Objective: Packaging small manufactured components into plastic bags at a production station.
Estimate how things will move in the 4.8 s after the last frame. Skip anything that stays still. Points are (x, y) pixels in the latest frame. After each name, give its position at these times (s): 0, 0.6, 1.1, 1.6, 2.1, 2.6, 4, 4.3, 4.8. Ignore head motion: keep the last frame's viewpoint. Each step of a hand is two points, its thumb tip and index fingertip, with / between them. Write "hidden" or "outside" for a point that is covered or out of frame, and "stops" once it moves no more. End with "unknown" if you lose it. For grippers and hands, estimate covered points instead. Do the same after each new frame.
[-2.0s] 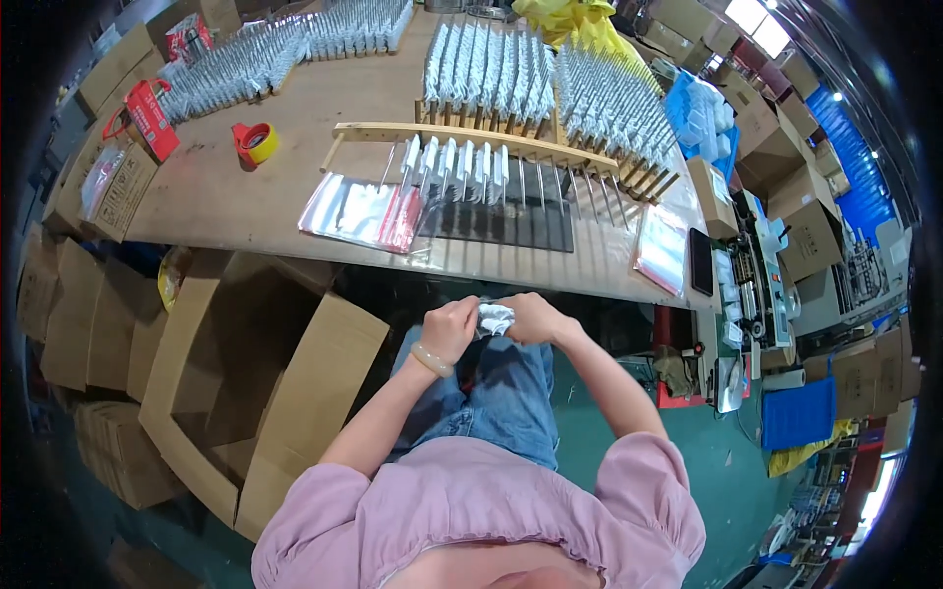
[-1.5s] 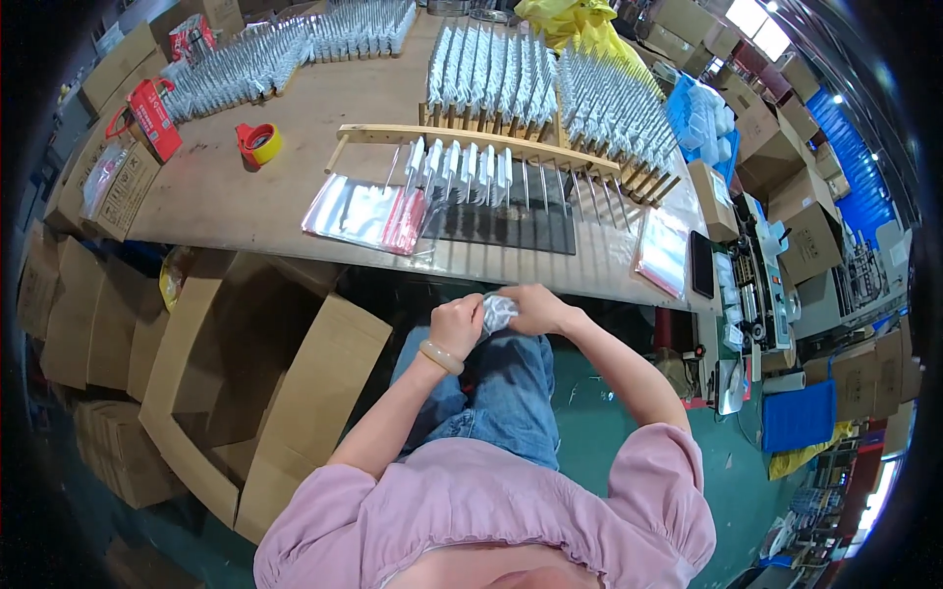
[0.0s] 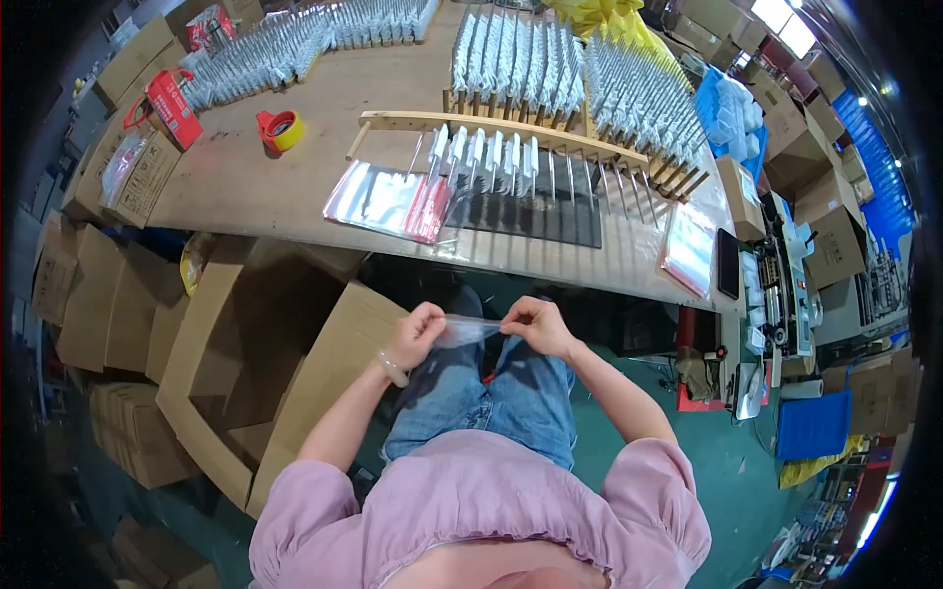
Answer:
clear zip bag: (466, 330) (456, 341) (311, 309) hidden hidden hidden hidden hidden hidden
clear zip bag: hidden hidden hidden (374, 224) (442, 283) (472, 291) (446, 299) (465, 312) (481, 315)
bunch of small silvery-white components: (460, 336) (457, 348) (303, 323) hidden hidden hidden hidden hidden hidden
bunch of small silvery-white components: (523, 161) (523, 161) (523, 161) (523, 161) (523, 161) (523, 161) (521, 210) (486, 309) (493, 311)
left hand: (445, 322)/(446, 319) (444, 326)/(446, 326) (309, 276)/(305, 276) (400, 231)/(400, 225) (430, 305)/(431, 294) (469, 299)/(468, 293) (429, 301)/(428, 291) (459, 302)/(460, 293) (474, 300)/(475, 294)
right hand: (505, 327)/(505, 323) (466, 331)/(470, 326) (496, 310)/(498, 307) (469, 298)/(469, 294) (449, 294)/(448, 294) (473, 291)/(475, 303) (509, 224)/(531, 199) (495, 316)/(483, 288) (501, 314)/(487, 293)

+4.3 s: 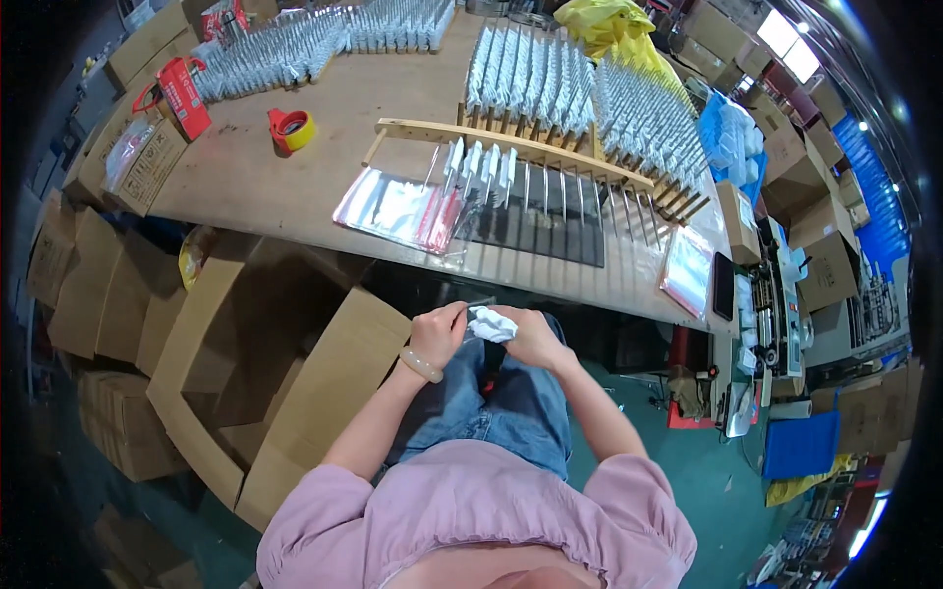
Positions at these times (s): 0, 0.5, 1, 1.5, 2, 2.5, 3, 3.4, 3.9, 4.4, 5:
clear zip bag: (469, 325) (484, 329) (494, 324) (481, 330) (468, 329) (458, 351) (399, 354) (299, 343) hidden hidden hidden
clear zip bag: hidden hidden hidden hidden hidden hidden hidden (393, 214) (423, 292) (447, 303) (459, 295)
bunch of small silvery-white components: (492, 324) (498, 326) (499, 322) (484, 334) (466, 332) (458, 356) (402, 366) (298, 344) hidden hidden hidden
left hand: (465, 316)/(466, 307) (479, 314)/(480, 309) (482, 313)/(483, 308) (461, 345)/(464, 335) (442, 329)/(442, 324) (453, 341)/(455, 341) (361, 331)/(364, 334) (391, 227)/(387, 224) (407, 302)/(408, 294) (445, 316)/(445, 311) (437, 294)/(437, 291)
right hand: (498, 331)/(489, 303) (505, 329)/(491, 308) (515, 333)/(499, 314) (515, 327)/(507, 325) (505, 325)/(506, 321) (470, 342)/(471, 335) (482, 338)/(488, 336) (465, 319)/(468, 316) (440, 296)/(439, 295) (447, 306)/(448, 312) (476, 309)/(477, 297)

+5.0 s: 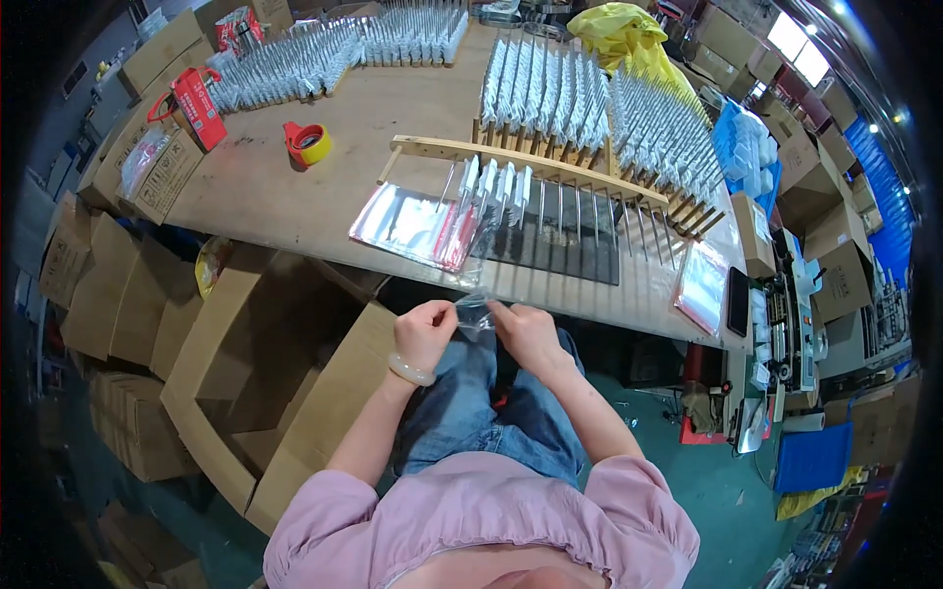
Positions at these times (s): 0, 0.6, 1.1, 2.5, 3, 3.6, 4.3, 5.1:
clear zip bag: (473, 312) (427, 331) (464, 339) (494, 334) (479, 336) (472, 354) (435, 370) (316, 371)
bunch of small silvery-white components: (516, 188) (521, 189) (484, 335) (491, 338) (477, 344) (465, 361) (427, 380) (316, 371)
left hand: (451, 310)/(451, 308) (408, 327)/(406, 320) (448, 330)/(448, 323) (476, 323)/(475, 317) (450, 344)/(453, 335) (451, 354)/(451, 353) (391, 354)/(393, 357) (418, 268)/(422, 260)
right hand: (490, 326)/(491, 314) (499, 189)/(528, 177) (482, 340)/(482, 309) (516, 332)/(505, 324) (518, 341)/(505, 333) (510, 354)/(511, 348) (487, 348)/(491, 346) (464, 327)/(465, 325)

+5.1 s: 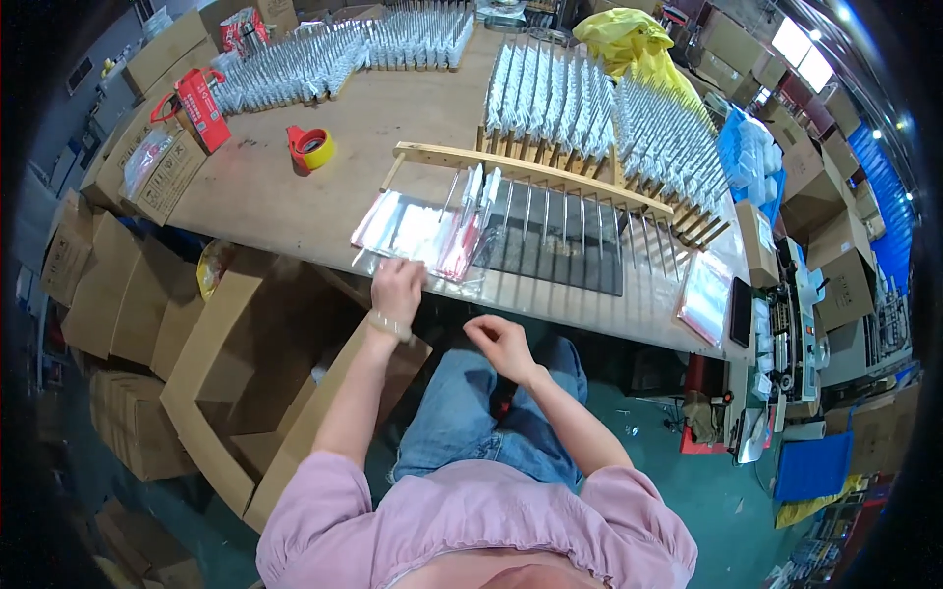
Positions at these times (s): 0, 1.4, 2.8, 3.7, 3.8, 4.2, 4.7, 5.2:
clear zip bag: (398, 262) (471, 323) (432, 343) (479, 337) (486, 332) (483, 350) (477, 342) (466, 363)
bunch of small silvery-white components: (483, 188) (483, 188) (443, 325) (484, 332) (486, 334) (480, 358) (471, 351) (458, 372)
left hand: (417, 275)/(420, 267) (454, 323)/(454, 320) (422, 330)/(422, 322) (469, 325)/(468, 319) (471, 324)/(470, 318) (474, 347)/(476, 338) (447, 340)/(450, 327) (445, 361)/(447, 355)
right hand: (463, 335)/(464, 333) (483, 340)/(472, 326) (453, 325)/(456, 304) (505, 348)/(482, 326) (508, 339)/(481, 317) (509, 335)/(497, 331) (515, 338)/(509, 330) (505, 359)/(506, 355)

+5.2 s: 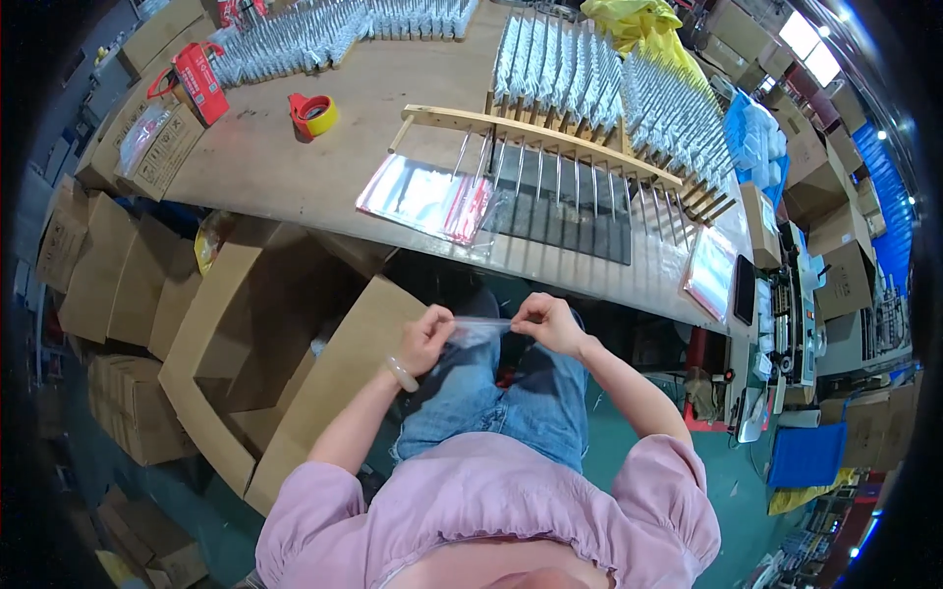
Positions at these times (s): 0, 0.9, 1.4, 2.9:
clear zip bag: (476, 330) (344, 318) hidden hidden
bunch of small silvery-white components: (470, 337) (355, 331) hidden hidden
wooden rack with metal pins: (547, 137) (547, 137) (578, 103) outside
left hand: (454, 327)/(457, 321) (308, 325)/(306, 320) (368, 282)/(343, 252) outside
right hand: (516, 327)/(517, 323) (526, 242)/(525, 246) (582, 108)/(576, 101) (593, 565)/(596, 567)

